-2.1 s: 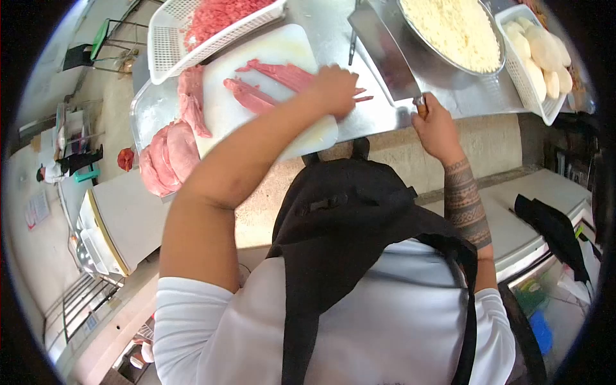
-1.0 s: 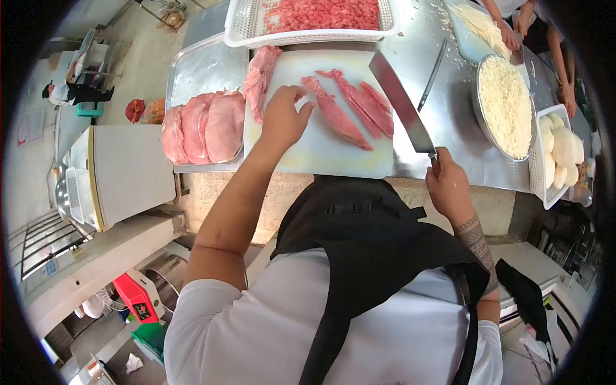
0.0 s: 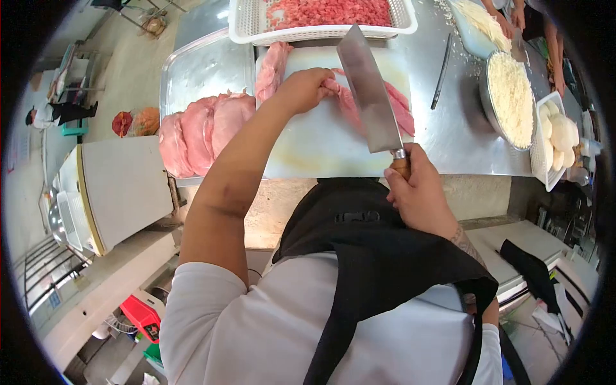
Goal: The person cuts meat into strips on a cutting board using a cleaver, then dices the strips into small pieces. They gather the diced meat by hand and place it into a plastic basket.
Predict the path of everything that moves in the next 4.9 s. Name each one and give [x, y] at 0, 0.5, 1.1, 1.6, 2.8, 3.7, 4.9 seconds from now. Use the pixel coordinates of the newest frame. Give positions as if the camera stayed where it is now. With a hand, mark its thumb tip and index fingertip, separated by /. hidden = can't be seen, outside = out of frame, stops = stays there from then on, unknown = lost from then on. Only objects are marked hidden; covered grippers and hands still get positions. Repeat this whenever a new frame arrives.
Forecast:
steel cleaver with wooden handle: [372, 94] [337, 89] [338, 105] [338, 86] [359, 119] [354, 137] [338, 141]
thick strip of raw meat: [350, 108] [370, 119] [369, 121] stops
left hand: [330, 93]/[332, 85] [331, 92]/[331, 84] [324, 93]/[328, 86] [327, 93]/[329, 86] [313, 140]/[318, 129] [321, 134]/[309, 128] [320, 136]/[310, 134]
right hand: [388, 170]/[394, 156] [343, 163]/[358, 129] [337, 174]/[349, 144] [338, 142]/[346, 129] [392, 182]/[391, 162] [403, 185]/[399, 166] [380, 186]/[380, 170]

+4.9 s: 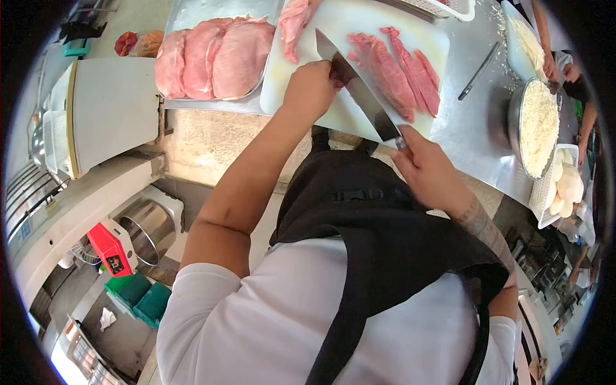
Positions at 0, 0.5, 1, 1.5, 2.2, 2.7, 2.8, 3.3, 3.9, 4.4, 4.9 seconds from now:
steel cleaver with wooden handle: [360, 90] [348, 88] [346, 84] [385, 92] [393, 100] [420, 93] [421, 96] [421, 89] [400, 90] [388, 93] [389, 92]
small clump of raw meat bits: [335, 80] [334, 81] [327, 82] [331, 75] [331, 75] [331, 75] [331, 75] [335, 73] [341, 77] [349, 75] [357, 77]
left hand: [338, 83]/[327, 77] [334, 83]/[325, 79] [324, 88]/[315, 76] [316, 72]/[333, 50] [323, 58]/[339, 59] [353, 47]/[366, 43] [344, 48]/[355, 45] [342, 60]/[352, 61] [340, 86]/[349, 64] [357, 77]/[334, 45] [350, 82]/[355, 65]
right hand: [393, 154]/[397, 136] [381, 143]/[385, 129] [378, 144]/[385, 132] [403, 157]/[411, 148] [407, 171]/[415, 152] [414, 173]/[421, 158] [414, 176]/[422, 161] [414, 171]/[421, 156] [410, 173]/[418, 154] [408, 156]/[414, 142] [406, 153]/[412, 143]

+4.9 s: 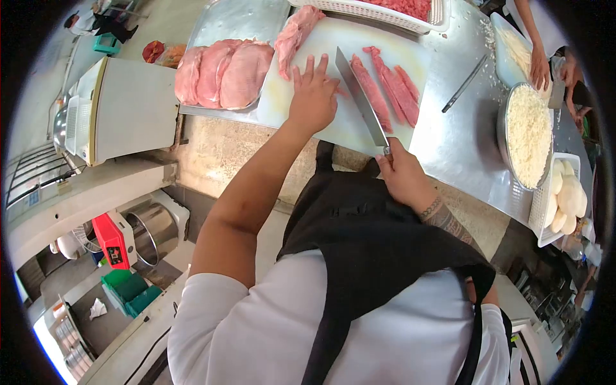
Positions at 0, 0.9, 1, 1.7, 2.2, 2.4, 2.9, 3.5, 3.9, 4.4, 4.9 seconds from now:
steel cleaver with wooden handle: [363, 101] [363, 99] [362, 98] [354, 96] [351, 102] [339, 67] [333, 54] [330, 69] [325, 70] [337, 75] [333, 99]
small clump of raw meat bits: [338, 91] [329, 90] [328, 89] [333, 83] [338, 85] [337, 87] [334, 86] [331, 85] [329, 86] stops
left hand: [333, 97]/[337, 81] [330, 94]/[322, 73] [330, 98]/[322, 71] [330, 80]/[328, 68] [334, 84]/[331, 75] [333, 83]/[331, 74] [331, 82]/[330, 73] [326, 81]/[327, 74] [327, 83]/[324, 73] [319, 76]/[319, 71] [320, 83]/[322, 72]
right hand: [379, 157]/[387, 149] [378, 155]/[387, 147] [376, 155]/[384, 147] [363, 147]/[371, 144] [358, 158]/[368, 157] [343, 112]/[355, 114] [334, 97]/[346, 100] [331, 116]/[343, 118] [324, 117]/[337, 122] [338, 123]/[349, 127] [337, 155]/[348, 153]

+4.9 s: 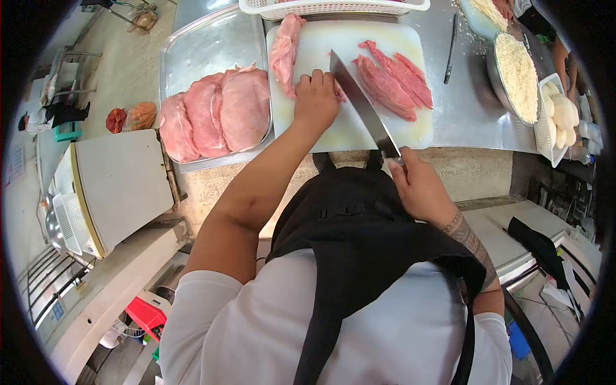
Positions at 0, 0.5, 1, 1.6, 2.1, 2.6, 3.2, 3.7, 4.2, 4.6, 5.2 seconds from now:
steel cleaver with wooden handle: [366, 108] [342, 66] [345, 88] [348, 91] [364, 88] [379, 94] [373, 94] [344, 62] [336, 59] [344, 83] [347, 92]
small clump of raw meat bits: [339, 93] [336, 93] [338, 98] [334, 98] [346, 102] [362, 99] [347, 95] [349, 97] [357, 97] [363, 97] [365, 100]
left hand: [331, 93]/[329, 81] [332, 91]/[329, 82] [330, 93]/[330, 84] [324, 103]/[330, 94] [336, 106]/[338, 89] [355, 112]/[355, 102] [347, 95]/[339, 89] [343, 100]/[343, 91] [340, 103]/[340, 93] [338, 100]/[337, 91] [333, 105]/[335, 101]
right hand: [392, 164]/[399, 157] [361, 109]/[369, 109] [366, 136]/[375, 136] [372, 142]/[381, 137] [383, 138]/[392, 138] [401, 149]/[410, 152] [397, 145]/[405, 147] [368, 105]/[375, 104] [356, 101]/[364, 101] [365, 131]/[373, 126] [375, 140]/[383, 137]

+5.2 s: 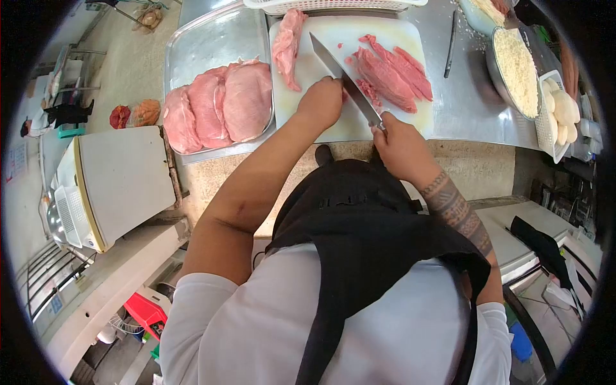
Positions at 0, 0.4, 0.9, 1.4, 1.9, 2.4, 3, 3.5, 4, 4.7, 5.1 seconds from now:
steel cleaver with wooden handle: [346, 82] [336, 60] [333, 58] [329, 57] [337, 74] [379, 121] [407, 149] [396, 138] [414, 141] [408, 132] [393, 126]
small clump of raw meat bits: [366, 92] [342, 92] [354, 92] [365, 92] [361, 86] [364, 88] [364, 98] [358, 88] [365, 99] [358, 100] [359, 101]
left hand: [334, 96]/[336, 92] [331, 93]/[334, 91] [333, 91]/[334, 91] [330, 94]/[331, 92] [327, 100]/[340, 78] [355, 110]/[370, 90] [350, 79]/[353, 64] [349, 79]/[355, 69] [368, 95]/[364, 84] [341, 95]/[335, 79] [363, 108]/[351, 83]
right hand: [375, 128]/[383, 125] [359, 101]/[365, 98] [353, 103]/[360, 100] [347, 104]/[355, 101] [376, 129]/[388, 122] [411, 163]/[418, 158] [430, 206]/[435, 184] [427, 193]/[431, 169] [444, 201]/[447, 177] [441, 190]/[442, 168] [428, 176]/[427, 156]

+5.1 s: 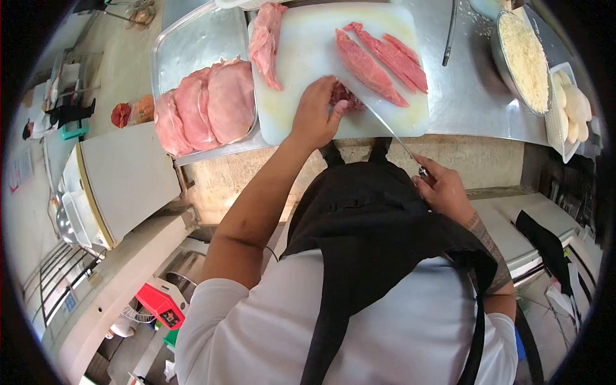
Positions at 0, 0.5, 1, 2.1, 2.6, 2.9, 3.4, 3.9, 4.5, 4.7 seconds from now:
steel cleaver with wooden handle: [381, 123] [375, 98] [345, 81] [445, 67] [435, 66] [415, 62] [399, 71] [384, 70] [412, 60] [425, 49]
thick strip of raw meat: [370, 69] [370, 69] [370, 69] [383, 78] [385, 76] [378, 80] [383, 83] [369, 74] stops
small clump of raw meat bits: [344, 97] [346, 87] [320, 57] hidden hidden hidden hidden hidden hidden hidden
left hand: [347, 105]/[333, 78] [365, 94]/[332, 74] [332, 59]/[311, 42] [360, 58]/[399, 45] [364, 69]/[391, 51] [357, 75]/[377, 63] [367, 78]/[387, 52] [377, 76]/[362, 68] [334, 67]/[322, 60] [334, 32]/[321, 27]
right hand: [418, 178]/[418, 156] [410, 147]/[406, 145] [379, 132]/[374, 131] [458, 125]/[453, 114] [450, 129]/[447, 114] [448, 123]/[443, 108] [432, 120]/[424, 103] [425, 129]/[415, 108] [447, 122]/[440, 106] [451, 115]/[443, 102]

